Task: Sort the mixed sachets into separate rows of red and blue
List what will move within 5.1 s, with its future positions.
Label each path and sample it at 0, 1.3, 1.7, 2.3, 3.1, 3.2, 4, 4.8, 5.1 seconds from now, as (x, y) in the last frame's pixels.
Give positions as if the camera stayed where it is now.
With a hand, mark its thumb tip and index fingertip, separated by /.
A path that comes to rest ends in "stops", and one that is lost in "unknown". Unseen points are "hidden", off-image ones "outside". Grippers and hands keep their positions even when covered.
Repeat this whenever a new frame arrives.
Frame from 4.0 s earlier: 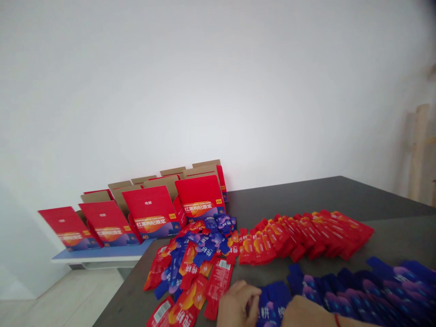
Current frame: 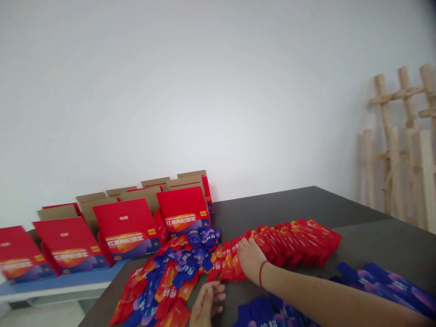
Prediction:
red sachets: (177, 315) outside outside (213, 280) (205, 297) (205, 300) (232, 263) hidden hidden
right hand: (241, 255)/(238, 251) outside outside/(184, 303) (226, 285)/(220, 282) outside/(211, 316) (220, 324)/(210, 305) (239, 274)/(237, 253) outside outside

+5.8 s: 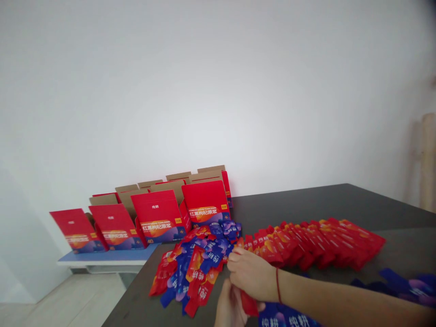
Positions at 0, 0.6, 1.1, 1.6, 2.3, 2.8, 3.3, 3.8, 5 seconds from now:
red sachet with barcode: (249, 302) (247, 280) (250, 285) (274, 243) (273, 246) hidden hidden hidden hidden
blue sachet: hidden hidden hidden hidden hidden hidden (232, 231) (241, 253) (247, 265)
right hand: (230, 285)/(235, 285) (237, 258)/(235, 264) (237, 260)/(242, 269) (262, 227)/(265, 233) (269, 238)/(267, 237) (237, 246)/(236, 233) (232, 241)/(233, 239) (255, 252)/(245, 252) (241, 251)/(240, 250)

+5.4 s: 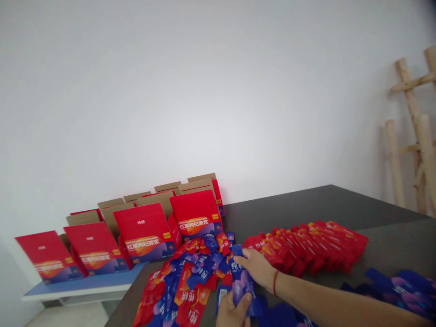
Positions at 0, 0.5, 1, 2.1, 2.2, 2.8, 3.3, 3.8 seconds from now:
blue sachet: (243, 282) (258, 314) outside outside outside hidden hidden hidden
blue sachet: (223, 296) (223, 296) (223, 296) (246, 302) (246, 304) (222, 300) (241, 295) (259, 306)
left hand: (255, 290)/(252, 304) (219, 274)/(230, 288) (234, 284)/(238, 291) (241, 317)/(236, 293) (235, 310)/(233, 301) (224, 281)/(240, 293) (248, 297)/(248, 301) (243, 296)/outside
right hand: (234, 260)/(235, 266) (244, 281)/(250, 287) (279, 320)/outside unknown

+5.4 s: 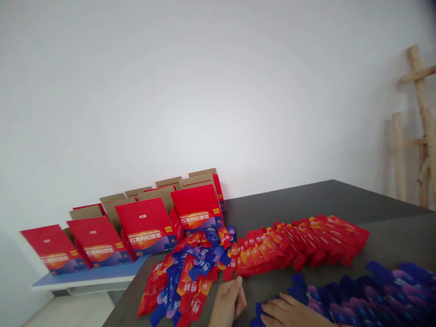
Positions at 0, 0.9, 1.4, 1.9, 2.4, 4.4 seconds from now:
blue sachet: hidden (215, 238) (246, 256) (249, 276) (279, 298) hidden
left hand: (239, 275)/(244, 305) (238, 270)/(246, 297) (235, 276)/(239, 268) (259, 296)/(267, 315) (270, 315)/(270, 317) (250, 278)/(254, 293)
right hand: (268, 322)/(257, 315) (216, 238)/(217, 238) (248, 237)/(248, 243) (243, 258)/(241, 255) (271, 283)/(271, 281) (215, 247)/(216, 241)

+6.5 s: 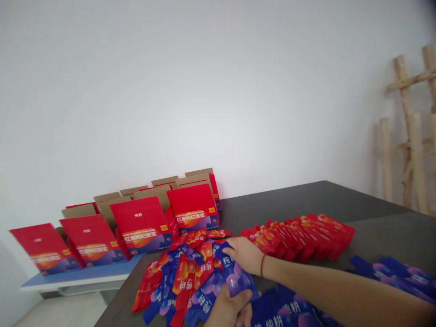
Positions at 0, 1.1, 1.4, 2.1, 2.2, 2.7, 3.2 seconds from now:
blue sachet: (236, 274) (295, 297) (291, 297) hidden hidden hidden hidden
blue sachet: (206, 295) (206, 295) (206, 295) (213, 286) (214, 286) (231, 278) (234, 287)
left hand: (250, 288)/(255, 300) (246, 280)/(242, 299) (245, 279)/(242, 298) (205, 265)/(212, 288) (204, 264)/(211, 287) (208, 257)/(207, 252) (221, 262)/(225, 264)
right hand: (223, 250)/(223, 254) (300, 285)/(288, 268) (303, 293)/(294, 291) (218, 302)/(208, 287) (218, 303)/(208, 286) (233, 267)/(236, 267) (246, 305)/(242, 307)

